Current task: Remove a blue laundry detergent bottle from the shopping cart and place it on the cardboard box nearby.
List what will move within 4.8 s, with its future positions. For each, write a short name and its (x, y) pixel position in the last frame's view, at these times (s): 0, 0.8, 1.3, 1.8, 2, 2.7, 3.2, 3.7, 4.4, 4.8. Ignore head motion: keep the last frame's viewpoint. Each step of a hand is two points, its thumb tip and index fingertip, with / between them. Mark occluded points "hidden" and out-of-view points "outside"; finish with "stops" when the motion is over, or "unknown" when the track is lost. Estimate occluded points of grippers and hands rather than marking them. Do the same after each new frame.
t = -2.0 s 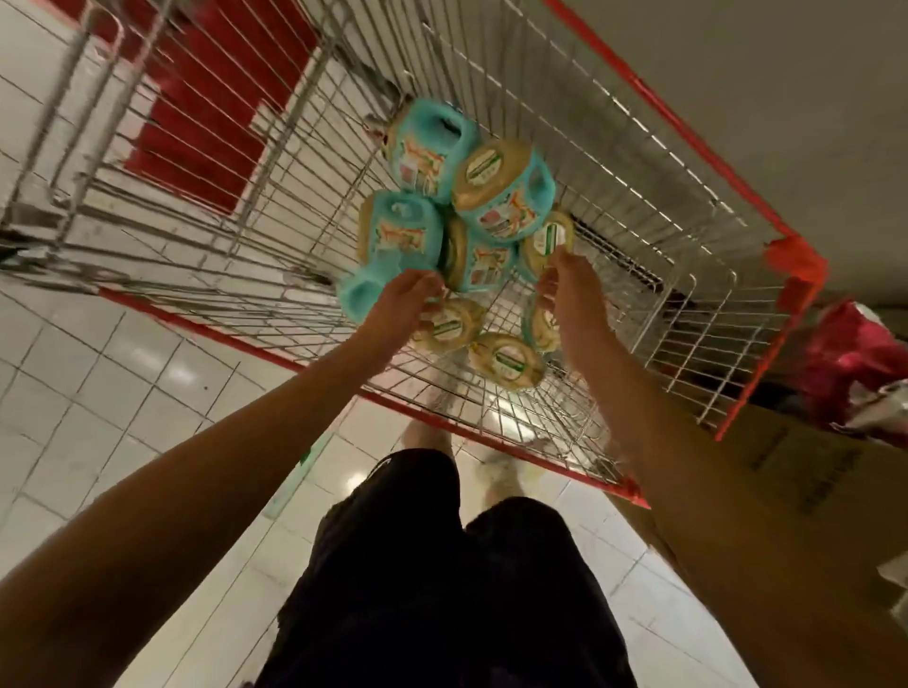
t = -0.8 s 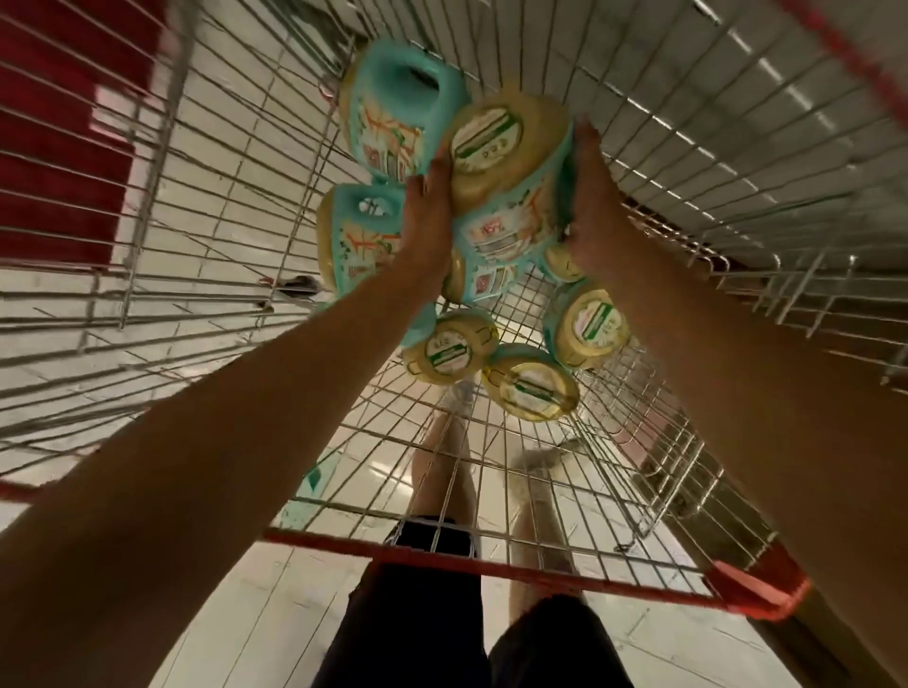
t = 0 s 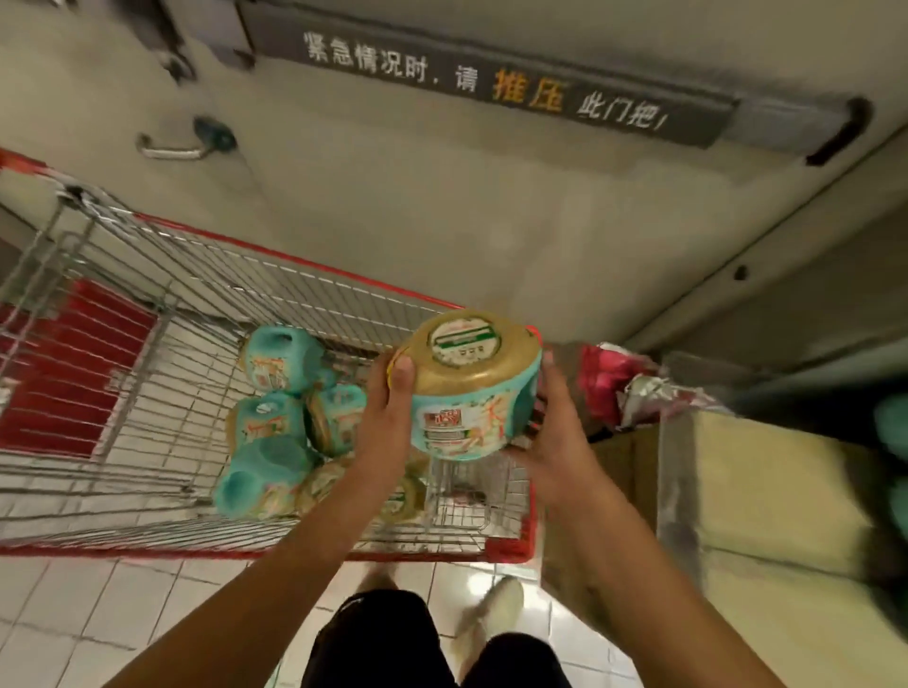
blue detergent bottle with gold lid: (468, 383) outside outside outside outside outside stops
left hand: (403, 357)/(412, 349) outside outside outside outside outside outside (807, 575)/(808, 542) (352, 468)/(362, 461) (252, 453)/(255, 449)
right hand: (542, 356)/(505, 368) outside outside outside outside outside outside outside (479, 443)/(468, 446) (343, 403)/(341, 411)

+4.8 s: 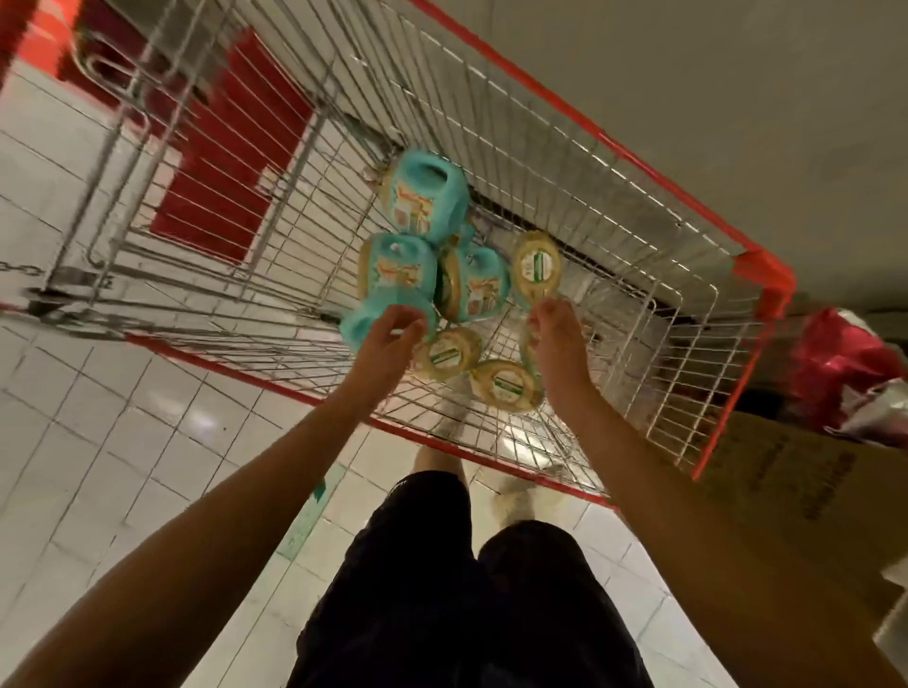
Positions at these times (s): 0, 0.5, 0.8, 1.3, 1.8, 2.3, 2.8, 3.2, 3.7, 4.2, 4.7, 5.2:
blue detergent bottle with gold lid: (375, 319) (399, 321) (398, 323) (458, 326) (541, 338) (601, 327) (634, 424) (825, 589) outside outside outside outside
left hand: (419, 326)/(423, 324) (393, 334)/(375, 297) (386, 339)/(379, 305) (414, 343)/(445, 324) (510, 314)/(468, 260) (573, 272)/(588, 292) (650, 379)/(612, 358) outside/(830, 488) outside outside outside outside
right hand: (536, 305)/(527, 310) (462, 300)/(453, 318) (478, 302)/(466, 321) (496, 288)/(474, 307) (554, 320)/(515, 317) (626, 351)/(603, 345) (811, 435)/(755, 398) outside outside outside outside outside

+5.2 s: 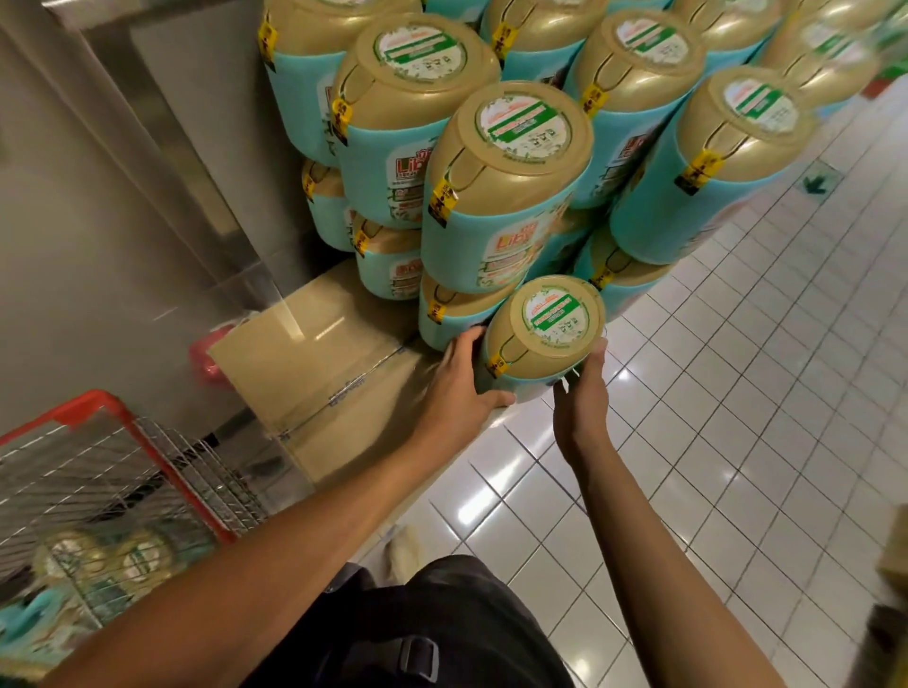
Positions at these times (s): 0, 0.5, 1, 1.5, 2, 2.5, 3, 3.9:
blue detergent bottle with gold lid: (541, 338) (536, 362) stops
left hand: (515, 398)/(485, 329) (441, 424)/(443, 394) (181, 536)/(179, 523) outside outside outside outside outside
right hand: (598, 336)/(570, 333) (530, 420)/(527, 407) (288, 466)/(272, 464) outside outside outside outside outside

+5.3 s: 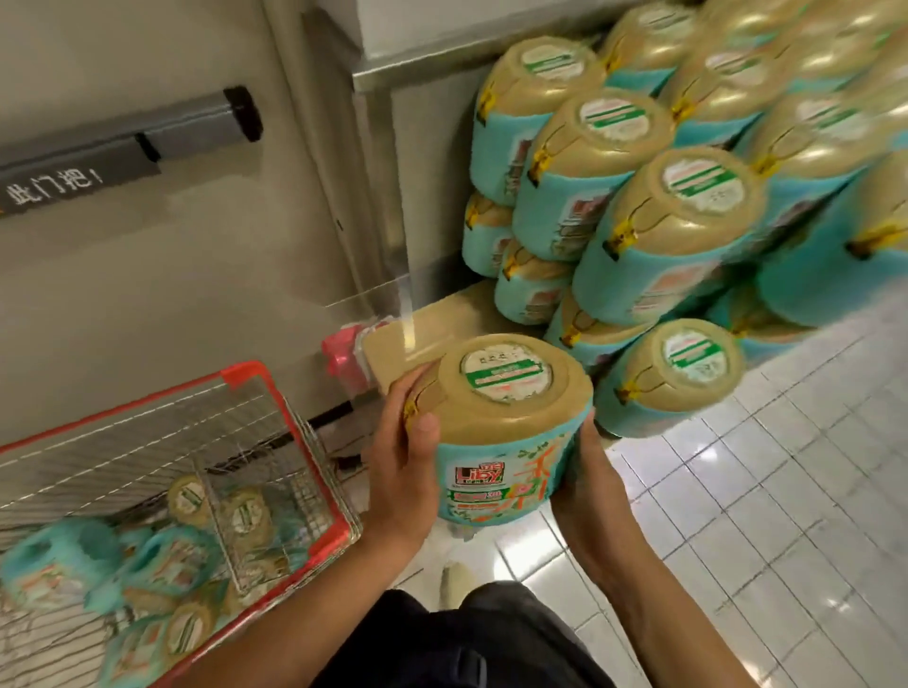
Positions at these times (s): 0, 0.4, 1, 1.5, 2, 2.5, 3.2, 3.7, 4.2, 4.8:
blue detergent bottle with gold lid: (504, 430) (722, 385) (760, 319) (768, 315) (720, 331) stops
left hand: (423, 398)/(431, 363) (684, 370)/(655, 303) (767, 331)/(696, 257) (774, 332)/(734, 250) (692, 394)/(640, 338) (658, 420)/(636, 360) (421, 471)/(432, 460) (128, 606)/(138, 594) outside (87, 621)/(91, 625)
right hand: (584, 408)/(532, 401) (806, 385)/(752, 358) (848, 310)/(787, 291) (819, 351)/(774, 324) (802, 371)/(780, 340) (773, 375)/(770, 348) (503, 475)/(499, 465) (255, 516)/(258, 517) (59, 584)/(54, 594) (120, 551)/(139, 553)

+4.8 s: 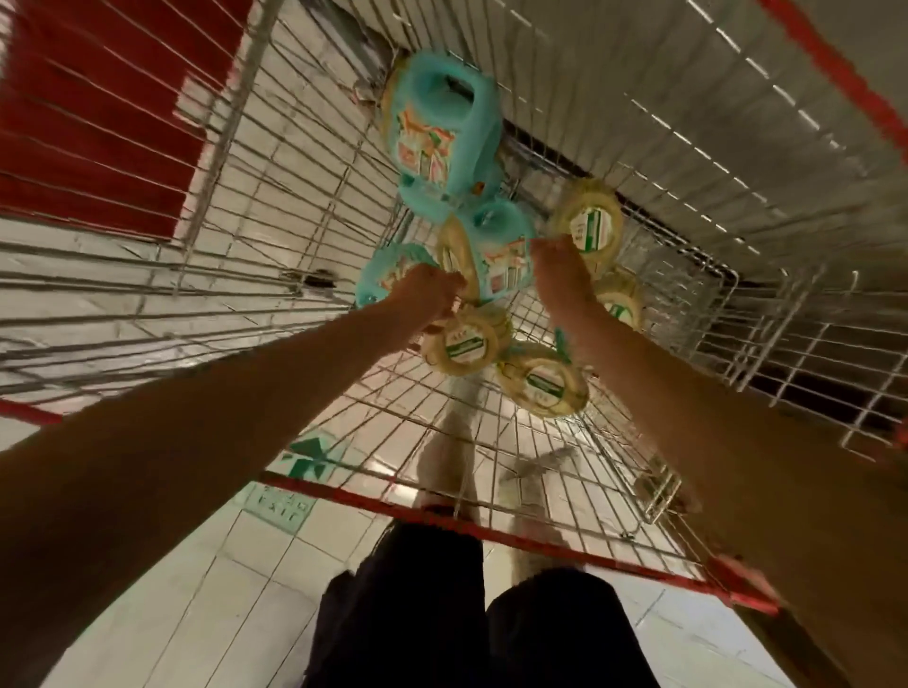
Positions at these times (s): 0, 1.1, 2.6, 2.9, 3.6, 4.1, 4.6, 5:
blue detergent bottle with gold lid: (487, 251) (481, 251) outside outside outside outside outside outside
left hand: (461, 285)/(461, 296) (491, 243)/(454, 217) outside outside outside outside outside outside
right hand: (535, 245)/(534, 259) (523, 233)/(527, 236) outside outside outside outside outside outside

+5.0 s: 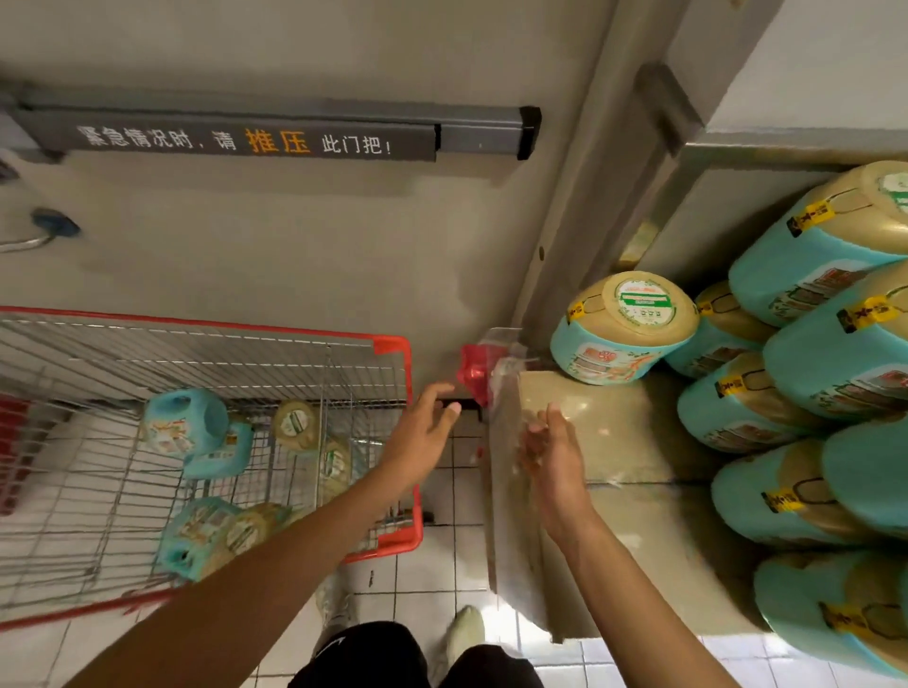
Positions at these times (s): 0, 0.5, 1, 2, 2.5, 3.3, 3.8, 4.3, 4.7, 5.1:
blue detergent bottle with gold lid: (199, 536) (199, 536) (199, 536) (204, 527) (203, 523) (165, 451) (215, 489) (372, 490) (526, 421) (668, 297)
left hand: (455, 405)/(455, 391) (206, 478)/(227, 483) (148, 493)/(159, 492) (168, 528)/(171, 547) (158, 528)/(191, 540) (100, 469)/(151, 469) (181, 417)/(222, 429) (342, 461)/(369, 460) (501, 390)/(486, 370) (661, 303)/(599, 240)
right hand: (546, 408)/(529, 419) (312, 429)/(303, 443) (211, 435)/(208, 446) (221, 482)/(238, 489) (208, 490)/(226, 496) (172, 413)/(195, 409) (198, 435)/(195, 425) (397, 358)/(386, 382) (609, 354)/(569, 363) (761, 264)/(724, 250)

